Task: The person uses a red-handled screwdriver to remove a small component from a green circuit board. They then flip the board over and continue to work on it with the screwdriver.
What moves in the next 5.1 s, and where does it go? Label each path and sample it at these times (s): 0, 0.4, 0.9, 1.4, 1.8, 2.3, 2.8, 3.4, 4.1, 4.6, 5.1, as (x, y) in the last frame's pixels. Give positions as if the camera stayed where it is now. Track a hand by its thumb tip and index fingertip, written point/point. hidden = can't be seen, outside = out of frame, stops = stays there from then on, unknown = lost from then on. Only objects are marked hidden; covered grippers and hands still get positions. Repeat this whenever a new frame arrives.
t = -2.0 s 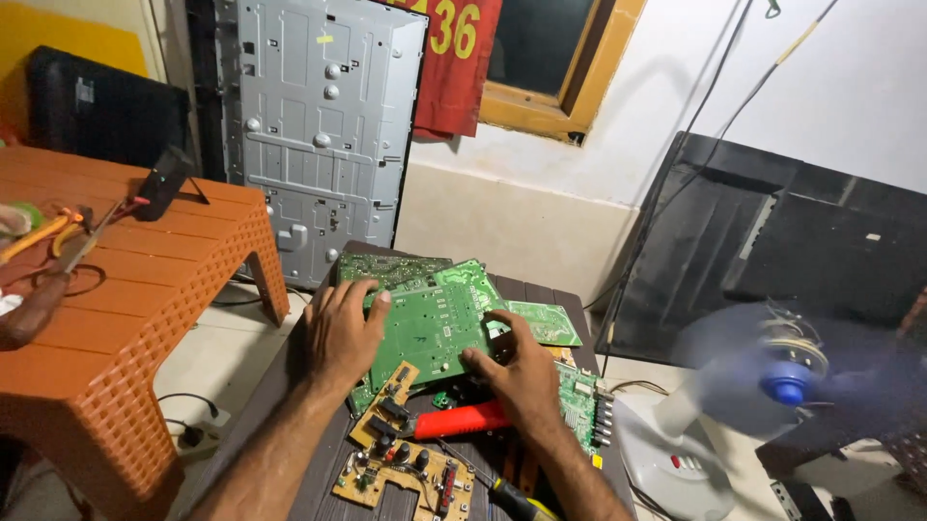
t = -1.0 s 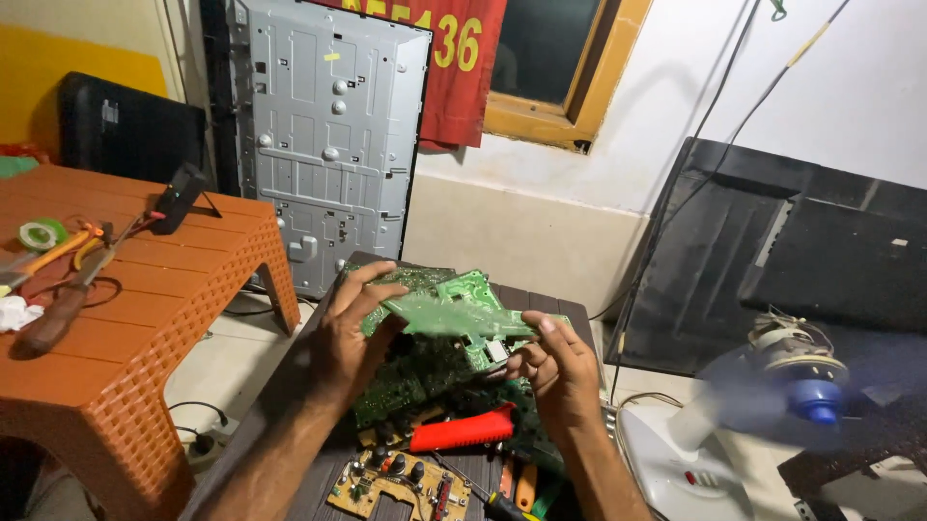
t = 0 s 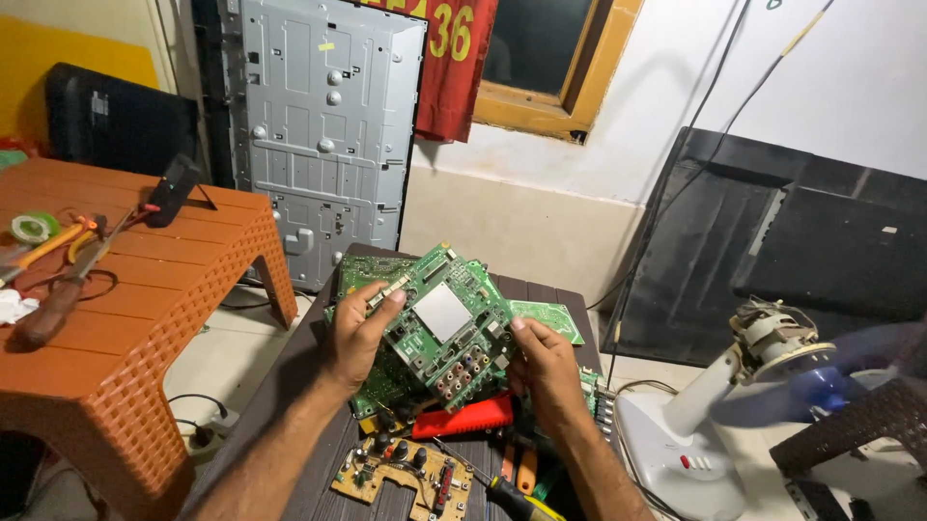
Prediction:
green circuit board with square silver heatsink: (445, 323) (459, 316) (395, 244) (392, 290) (395, 296) (407, 310) (415, 330) (418, 337) (423, 340) stops
red-handled tool: (462, 418) (462, 418) (462, 418) (439, 425) (473, 383) (486, 345) (493, 328) (498, 335) (504, 346) (492, 356) (510, 354)
left hand: (402, 296)/(408, 295) (411, 365)/(430, 297) (388, 260)/(392, 278) (363, 284)/(340, 310) (351, 279)/(361, 269) (377, 284)/(388, 277) (398, 293)/(395, 312) (399, 300)/(391, 323) (402, 303)/(392, 324) (402, 303)/(391, 324) (396, 303)/(384, 321)
right hand: (513, 324)/(520, 352) (532, 308)/(527, 332) (503, 342)/(497, 365) (442, 452)/(438, 411) (472, 393)/(460, 386) (484, 359)/(478, 328) (483, 325)/(483, 316) (468, 352)/(491, 356) (475, 341)/(494, 354) (462, 359)/(490, 363) (475, 360)/(490, 347)

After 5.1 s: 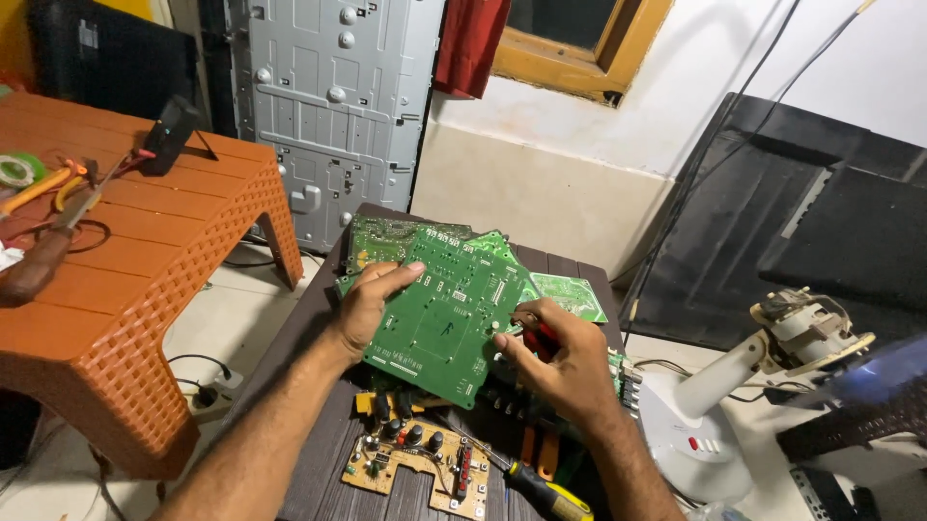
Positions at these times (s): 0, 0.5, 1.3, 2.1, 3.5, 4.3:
green circuit board with square silver heatsink: (446, 316) (444, 325) (450, 296) (471, 310) (475, 274) (508, 260)
red-handled tool: (540, 337) (537, 358) (549, 362) (547, 350) (570, 349) (579, 349)
left hand: (412, 273)/(399, 292) (429, 283)/(443, 277) (413, 258)/(416, 253) (435, 270)/(420, 300) (453, 295)/(450, 251) (445, 317)/(479, 262)
right hand: (499, 340)/(515, 327) (491, 358)/(501, 298) (518, 334)/(506, 310) (519, 318)/(532, 337) (531, 320)/(535, 297) (560, 297)/(566, 293)

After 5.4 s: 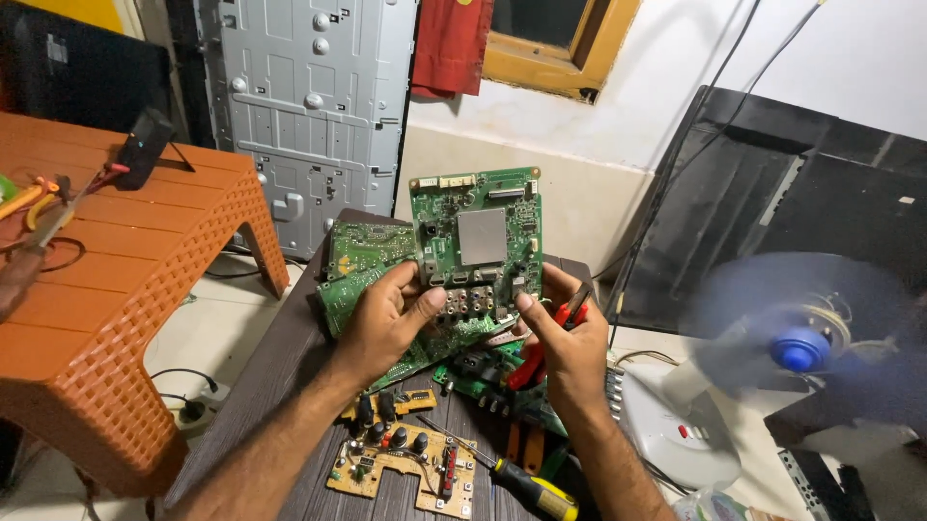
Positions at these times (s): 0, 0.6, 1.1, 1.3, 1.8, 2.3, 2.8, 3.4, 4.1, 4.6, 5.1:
green circuit board with square silver heatsink: (477, 250) (475, 253) (469, 257) (464, 261) (463, 262) (458, 264) (459, 265) (461, 266) (465, 262) (468, 255) (471, 256)
red-handled tool: (549, 340) (545, 336) (539, 334) (534, 336) (529, 336) (524, 334) (520, 333) (519, 333) (522, 330) stops
left hand: (438, 296)/(443, 285) (447, 316)/(418, 287) (466, 307)/(429, 273) (460, 302)/(420, 274) (452, 304)/(419, 278) (448, 306)/(410, 278) (442, 306)/(408, 276) (449, 305)/(404, 271) (461, 301)/(417, 275) (442, 303)/(419, 285) (432, 297)/(429, 287)
right hand: (521, 293)/(545, 267) (511, 306)/(539, 278) (499, 314)/(526, 287) (496, 318)/(520, 292) (490, 321)/(513, 302) (484, 324)/(507, 306) (482, 324)/(505, 299) (483, 327)/(505, 302) (488, 320)/(503, 301) (497, 312)/(507, 286) (500, 310)/(511, 282)

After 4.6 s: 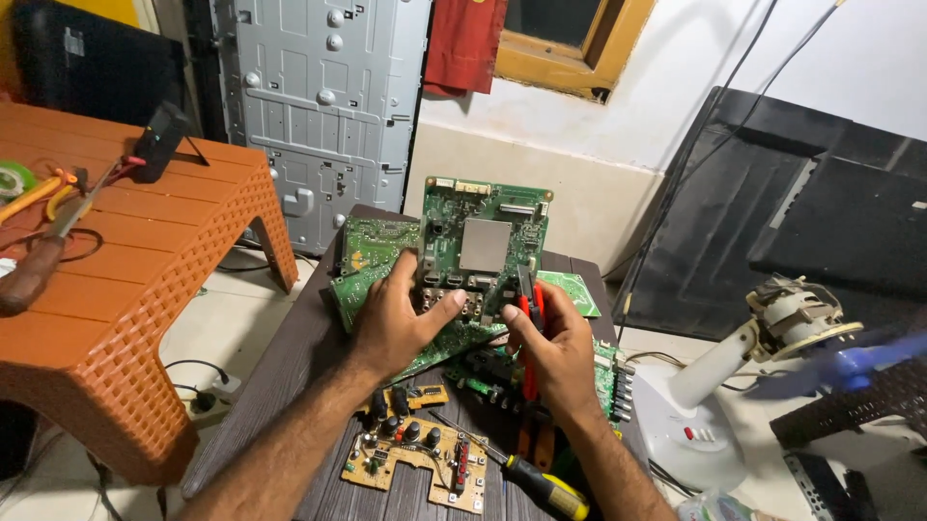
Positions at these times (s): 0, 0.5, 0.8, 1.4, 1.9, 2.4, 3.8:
green circuit board with square silver heatsink: (482, 253) (485, 254) (487, 252) (478, 255) (477, 255) (467, 263) (464, 298)
red-handled tool: (532, 323) (534, 323) (535, 321) (530, 322) (531, 323) (543, 316) (553, 331)
left hand: (455, 301)/(432, 283) (446, 294)/(442, 284) (443, 288)/(443, 283) (421, 270)/(426, 291) (418, 267)/(429, 293) (437, 273)/(426, 285) (424, 237)/(406, 257)
right hand: (511, 311)/(521, 284) (513, 309)/(524, 281) (513, 310)/(525, 283) (506, 311)/(520, 282) (506, 311)/(520, 280) (508, 312)/(527, 281) (531, 292)/(535, 289)

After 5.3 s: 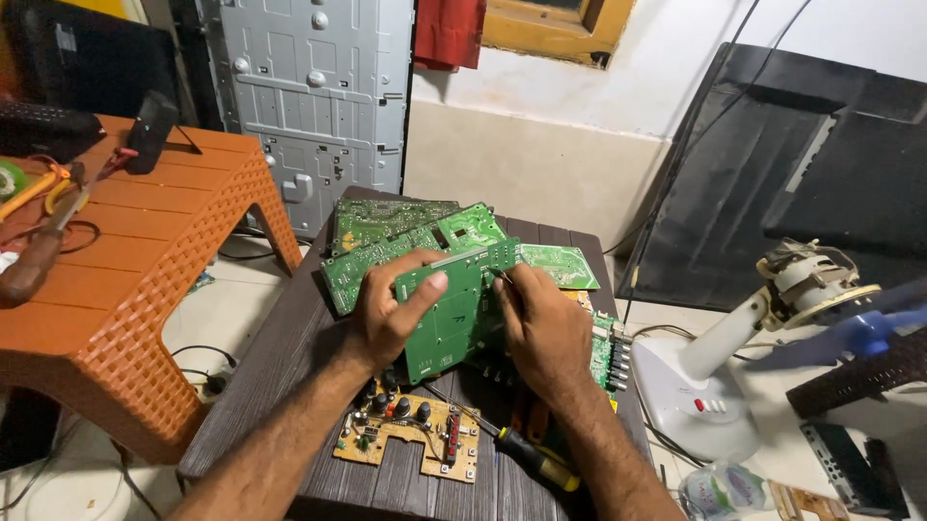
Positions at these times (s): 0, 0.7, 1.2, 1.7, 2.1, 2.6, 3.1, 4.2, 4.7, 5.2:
left hand: (439, 278)/(453, 265) (447, 292)/(460, 269) (440, 295)/(454, 278) stops
right hand: (496, 283)/(506, 293) (502, 284)/(510, 289) (502, 287)/(508, 298) (483, 291)/(511, 306) (474, 301)/(510, 316) (472, 297)/(518, 311) (473, 297)/(519, 305) (473, 299)/(515, 308) stops

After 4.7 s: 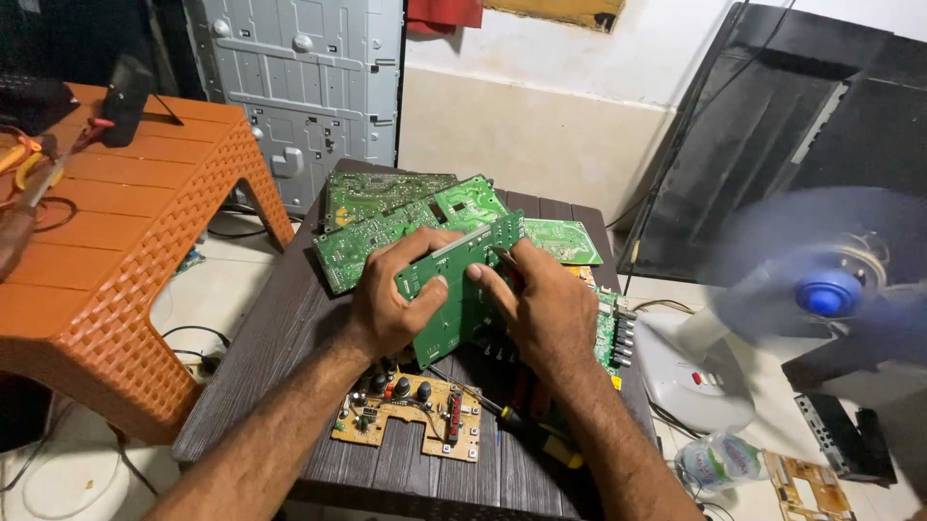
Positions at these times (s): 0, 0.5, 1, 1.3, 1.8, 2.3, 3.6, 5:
green circuit board with square silver heatsink: (458, 287) (458, 287) (457, 288) (456, 289) (457, 288) (455, 286) (392, 226) (431, 234)
red-handled tool: (513, 271) (512, 271) (512, 271) (509, 271) (515, 268) (517, 271) (540, 328) hidden
left hand: (439, 279)/(458, 258) (440, 277)/(455, 258) (440, 277)/(457, 258) (440, 278)/(454, 257) (439, 277)/(457, 258) (434, 276)/(447, 257) (320, 199)/(327, 202) (408, 269)/(371, 259)
right hand: (469, 272)/(515, 283) (471, 272)/(514, 284) (470, 273)/(517, 283) (471, 271)/(515, 285) (475, 271)/(522, 281) (478, 271)/(520, 281) (540, 388)/(557, 341) (495, 245)/(492, 208)

